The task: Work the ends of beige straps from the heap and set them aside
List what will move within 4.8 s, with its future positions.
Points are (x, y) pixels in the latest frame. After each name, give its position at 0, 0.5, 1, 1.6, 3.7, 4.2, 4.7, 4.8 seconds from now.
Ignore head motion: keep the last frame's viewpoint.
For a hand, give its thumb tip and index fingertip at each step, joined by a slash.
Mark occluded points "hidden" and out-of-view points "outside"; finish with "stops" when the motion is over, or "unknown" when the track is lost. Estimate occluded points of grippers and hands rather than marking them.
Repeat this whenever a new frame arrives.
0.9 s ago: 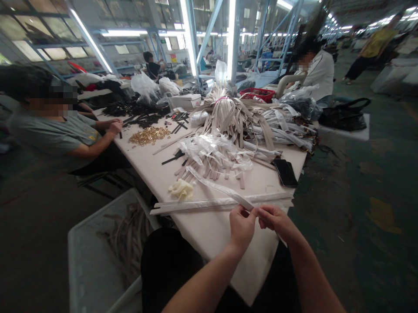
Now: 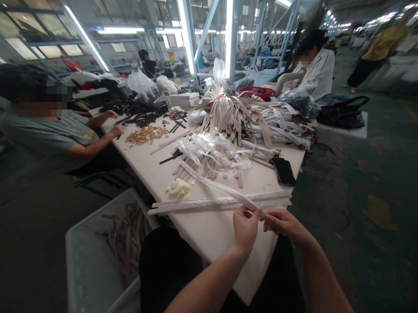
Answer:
beige strap with white backing: (227, 190) (225, 190) (224, 188) (209, 191) hidden hidden hidden hidden
left hand: (262, 209)/(260, 212) (258, 206)/(257, 211) (242, 195)/(243, 194) (160, 184)/(162, 181) unknown
right hand: (264, 216)/(261, 224) (260, 212)/(258, 221) (258, 207)/(258, 212) (277, 205)/(280, 211) (238, 181)/(243, 179) (238, 180)/(242, 178) (242, 177)/(243, 175) (241, 177)/(242, 174)

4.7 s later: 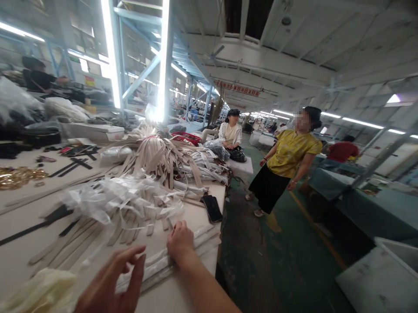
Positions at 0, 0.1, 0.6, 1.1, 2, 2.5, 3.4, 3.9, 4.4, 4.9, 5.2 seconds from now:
beige strap with white backing: hidden hidden hidden (192, 270) (173, 292) outside outside outside outside outside outside
left hand: (137, 267)/(138, 250) (154, 257)/(156, 244) (158, 241)/(163, 227) (149, 250)/(157, 240) (145, 245)/(130, 229) (116, 235)/(119, 230) (143, 274)/(147, 281) (142, 270)/(148, 276) (146, 275)/(147, 289) (145, 274)/(152, 279) (137, 267)/(142, 270)
right hand: (173, 232)/(175, 229) (172, 233)/(174, 228) (162, 245)/(158, 244) (240, 231)/(234, 222) (150, 241)/(149, 241) (151, 269)/(153, 279) (150, 279)/(146, 290) (147, 287)/(143, 300) (148, 283)/(144, 298) (147, 294)/(144, 308) (152, 293)/(147, 308)

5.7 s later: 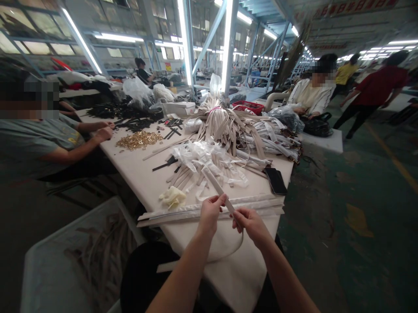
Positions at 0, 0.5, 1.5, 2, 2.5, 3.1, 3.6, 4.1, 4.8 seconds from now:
beige strap with white backing: (240, 241) (250, 216) (244, 207) (250, 206) (236, 203) (223, 204) (204, 204) (204, 204) (208, 205)
left hand: (226, 195)/(228, 200) (233, 197)/(234, 203) (250, 208)/(250, 213) (260, 217)/(260, 214) (182, 170)/(187, 166) (217, 203)/(217, 189) (229, 203)/(230, 204) (232, 203)/(234, 204) (243, 203)/(244, 201)
right hand: (234, 211)/(231, 218) (238, 203)/(237, 212) (249, 211)/(246, 219) (253, 210)/(247, 211) (271, 219)/(268, 226) (240, 210)/(241, 212) (245, 201)/(246, 207) (249, 201)/(250, 207) (247, 201)/(247, 204)

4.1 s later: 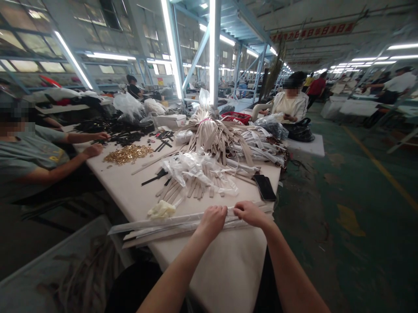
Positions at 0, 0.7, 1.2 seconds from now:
left hand: (222, 215)/(224, 216) (233, 214)/(233, 212) (226, 217)/(231, 208)
right hand: (238, 211)/(240, 217) (235, 211)/(236, 215) (250, 207)/(251, 208)

